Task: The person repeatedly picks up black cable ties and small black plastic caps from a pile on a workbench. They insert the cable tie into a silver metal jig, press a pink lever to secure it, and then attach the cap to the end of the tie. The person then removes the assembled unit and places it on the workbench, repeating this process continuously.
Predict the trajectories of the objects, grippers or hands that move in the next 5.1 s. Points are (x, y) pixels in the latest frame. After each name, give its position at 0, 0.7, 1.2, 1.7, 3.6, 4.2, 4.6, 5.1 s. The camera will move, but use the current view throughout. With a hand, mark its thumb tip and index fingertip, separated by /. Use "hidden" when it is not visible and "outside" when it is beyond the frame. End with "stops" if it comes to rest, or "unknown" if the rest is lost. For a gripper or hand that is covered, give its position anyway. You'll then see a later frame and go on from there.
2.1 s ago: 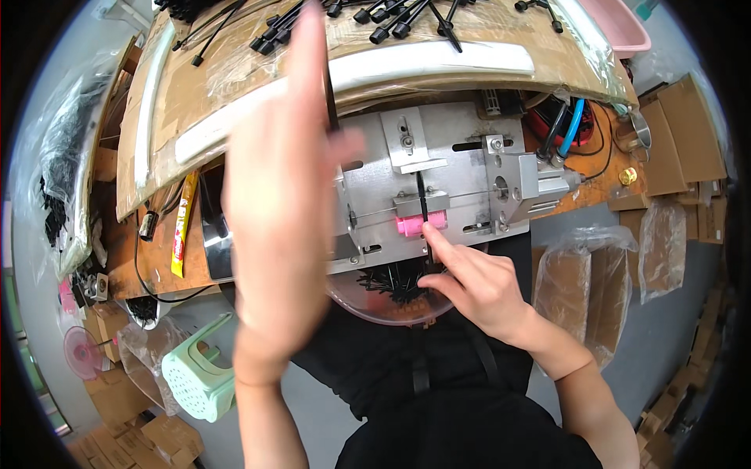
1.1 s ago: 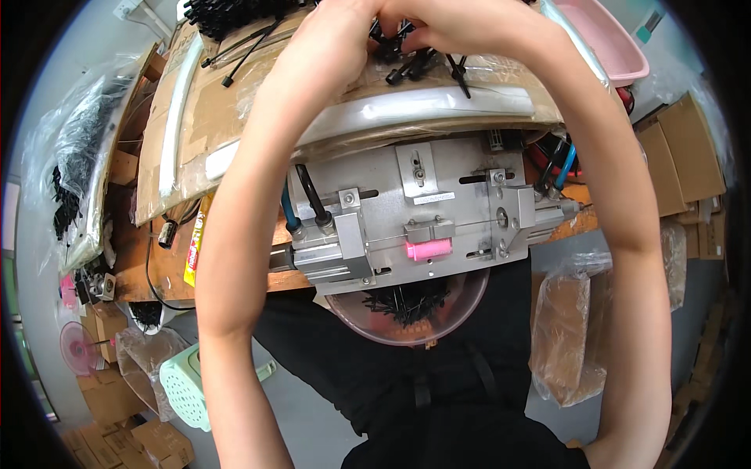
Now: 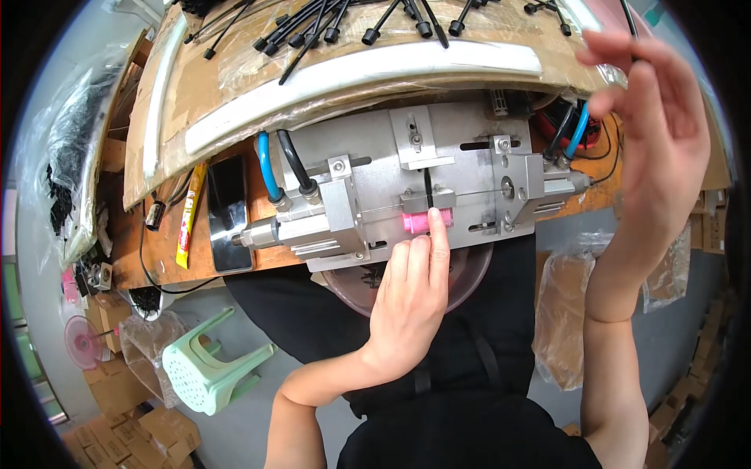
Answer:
black plastic wand: (629, 23) (425, 218) hidden hidden hidden hidden hidden hidden
black plastic wand: (384, 20) (328, 58) (404, 192) (425, 202) hidden hidden hidden hidden
black plastic wand: hidden hidden (348, 174) (348, 174) (424, 204) hidden hidden hidden
black plastic wand: (433, 21) (433, 21) (433, 21) (433, 21) (483, 200) (431, 218) hidden hidden
black plastic wand: hidden hidden hidden hidden (346, 18) (346, 18) (355, 42) (366, 122)
black plastic wand: (462, 16) (462, 16) (462, 16) (462, 16) (462, 16) (462, 16) (441, 8) outside
left hand: (426, 265)/(434, 209) (316, 80)/(345, 37) (411, 261)/(413, 199) (421, 271)/(428, 213) (416, 286)/(420, 226) (372, 147)/(389, 77) (353, 42)/(361, 28) (373, 233)/(382, 147)
right hand: (634, 72)/(616, 32) (424, 275)/(424, 220) (467, 230)/(472, 191) (481, 215)/(476, 189) (472, 258)/(489, 212) (459, 235)/(446, 176) (457, 14)/(441, 5) (590, 17)/outside

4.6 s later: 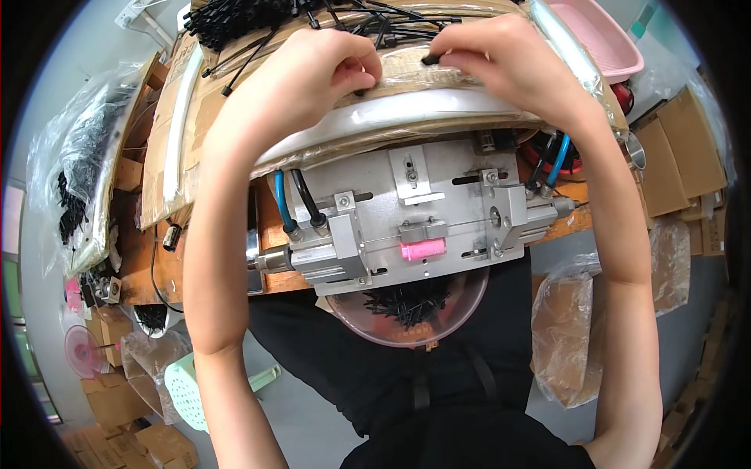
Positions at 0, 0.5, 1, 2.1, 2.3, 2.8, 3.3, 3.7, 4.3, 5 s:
black plastic wand: (361, 84) (371, 161) (423, 231) hidden hidden hidden hidden hidden hidden hidden
black plastic wand: (437, 55) (544, 30) (564, 130) hidden hidden hidden hidden hidden hidden hidden
black plastic wand: hidden hidden hidden (312, 22) (326, 57) (375, 187) (421, 230) (424, 251) hidden hidden
black plastic wand: hidden hidden hidden (412, 42) (404, 60) (455, 73) (553, 116) (424, 254) (417, 251) (394, 265)
black plastic wand: hidden hidden hidden hidden hidden (303, 106) (303, 106) (347, 85) (328, 111) (324, 210)
left hand: (360, 84)/(367, 70) (377, 259)/(385, 184) (419, 295)/(429, 241) (310, 61)/(318, 51) (297, 97)/(309, 83) (361, 276)/(379, 223) (420, 295)/(424, 242) (357, 91)/(347, 81) (334, 153)/(324, 123) (325, 247)/(293, 170)
right hand: (452, 57)/(438, 48) (568, 54)/(545, 33) (541, 213)/(554, 171) (450, 39)/(446, 28) (453, 63)/(453, 52) (443, 37)/(436, 27) (550, 193)/(552, 157) (434, 294)/(431, 252) (433, 292)/(427, 251) (421, 296)/(416, 293)

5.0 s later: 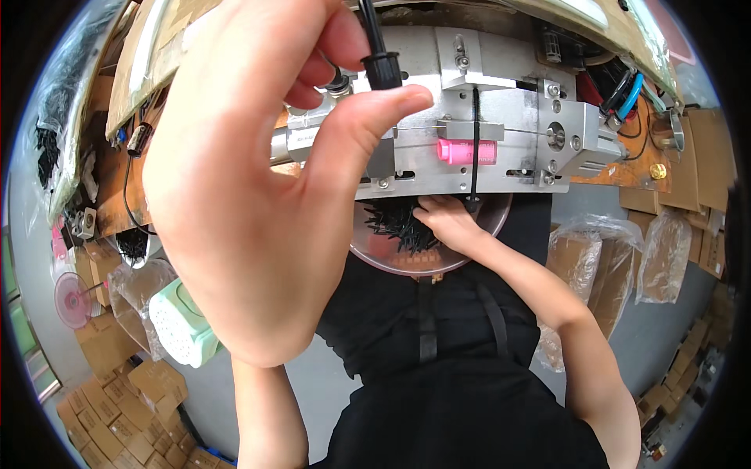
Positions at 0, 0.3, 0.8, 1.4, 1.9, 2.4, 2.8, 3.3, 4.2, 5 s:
black plastic wand: (372, 33) (330, 63) (471, 130) (473, 157) hidden hidden hidden hidden hidden hidden
black plastic wand: hidden hidden (606, 214) (594, 219) (572, 227) (548, 235) (547, 237) hidden hidden hidden
left hand: (353, 111)/outside (358, 153)/outside (448, 216)/(472, 147) (469, 257)/(493, 203) (509, 317)/(504, 284) (511, 330)/(505, 291) (514, 319)/(499, 304) (377, 31)/(377, 19) outside outside
right hand: (430, 220)/(426, 216) (417, 227)/(410, 216) (598, 228)/(562, 216) (570, 257)/(552, 249) (540, 277)/(547, 253) (525, 284)/(544, 252) (517, 294)/(540, 253) (511, 163)/(515, 135) unknown

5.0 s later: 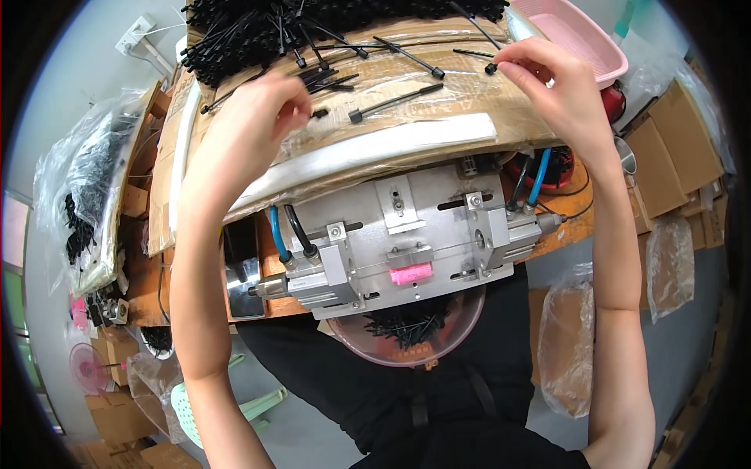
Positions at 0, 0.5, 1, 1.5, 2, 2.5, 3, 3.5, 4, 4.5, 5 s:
black plastic wand: (315, 114) (367, 184) (413, 250) (409, 254) hidden hidden hidden hidden hidden hidden hidden
black plastic wand: (475, 26) (389, 52) (543, 81) (486, 274) (417, 268) hidden hidden hidden hidden hidden hidden
black plastic wand: (397, 102) (397, 102) (397, 102) (397, 102) (309, 125) (419, 254) (421, 274) hidden hidden hidden hidden
black plastic wand: (408, 56) (408, 56) (408, 56) (408, 56) (408, 56) (428, 166) (438, 272) (417, 268) (416, 267) hidden hidden
black plastic wand: hidden hidden hidden hidden hidden hidden hidden (309, 101) (306, 102) (413, 262) (415, 254)
black plastic wand: hidden hidden hidden hidden hidden hidden hidden hidden (407, 47) (524, 93) (474, 269)
left hand: (303, 117)/(302, 107) (265, 169)/(257, 159) (422, 314)/(416, 269) (408, 307)/(406, 261) (273, 167)/(286, 149) (414, 316)/(417, 268) (265, 148)/(273, 128) (271, 122)/(282, 108) (272, 137)/(276, 109) (411, 320)/(411, 276) (413, 319)/(412, 269)
right hand: (505, 65)/(502, 60) (427, 72)/(419, 65) (596, 113)/(552, 86) (474, 286)/(482, 249) (424, 313)/(415, 273) (403, 81)/(388, 62) (446, 315)/(439, 280) (427, 314)/(416, 273) (437, 55)/(435, 36) (548, 125)/(524, 96) (467, 295)/(466, 260)

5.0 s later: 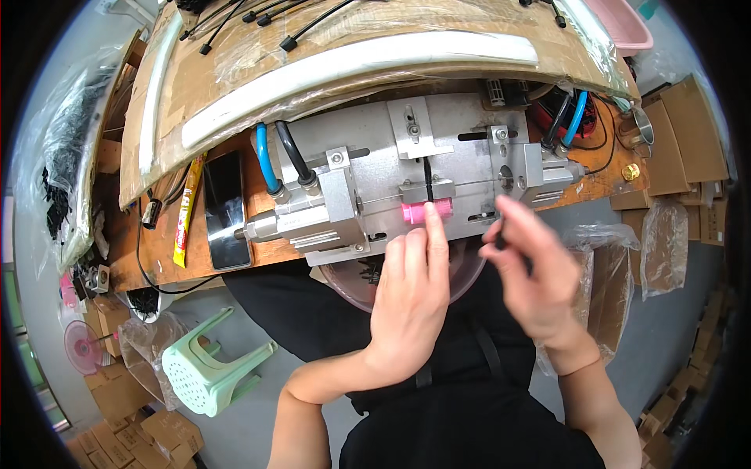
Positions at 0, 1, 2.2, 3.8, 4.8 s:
black plastic wand: (317, 22) (345, 11) (426, 217) hidden hidden
black plastic wand: hidden outside (432, 207) hidden hidden
black plastic wand: hidden hidden hidden (276, 28) outside
left hand: (423, 266)/(427, 207) (312, 59)/(322, 44) (414, 289)/(410, 228) (441, 257)/(434, 198) (302, 4)/outside
right hand: (490, 242)/(498, 198) outside (438, 263)/(436, 209) (562, 160)/(567, 121) (456, 152)/(448, 104)

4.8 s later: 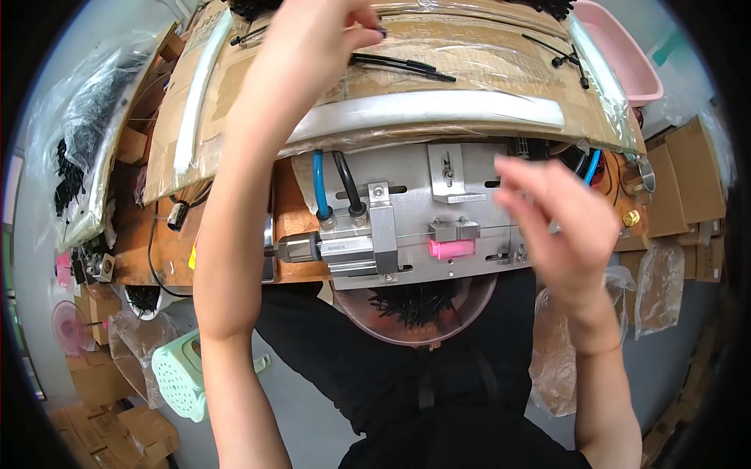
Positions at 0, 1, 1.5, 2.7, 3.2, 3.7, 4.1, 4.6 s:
black plastic wand: (378, 29) (459, 228) hidden hidden hidden hidden hidden hidden
black plastic wand: hidden (647, 95) (456, 247) hidden hidden hidden hidden hidden
black plastic wand: (405, 68) (405, 68) (449, 67) (464, 249) hidden hidden hidden hidden
black plastic wand: hidden hidden hidden outside (512, 58) (536, 35) (555, 30) hidden
black plastic wand: (287, 33) (287, 33) (287, 33) (287, 33) (287, 33) (294, 27) (340, 55) (375, 128)
black plastic wand: hidden hidden hidden (276, 17) (276, 17) (276, 17) (252, 32) (336, 80)
left hand: (361, 36)/(355, 28) (443, 293)/(458, 240) (404, 85)/(409, 75) (447, 296)/(480, 245) outside (271, 69)/(272, 58) (322, 93)/(324, 87) (370, 227)/(379, 161)
right hand: (490, 201)/(493, 162) (650, 137)/(635, 104) (452, 295)/(463, 249) (379, 24)/(372, 21) (502, 59)/(493, 45) (542, 40)/(530, 30) (278, 25)/(277, 22) outside

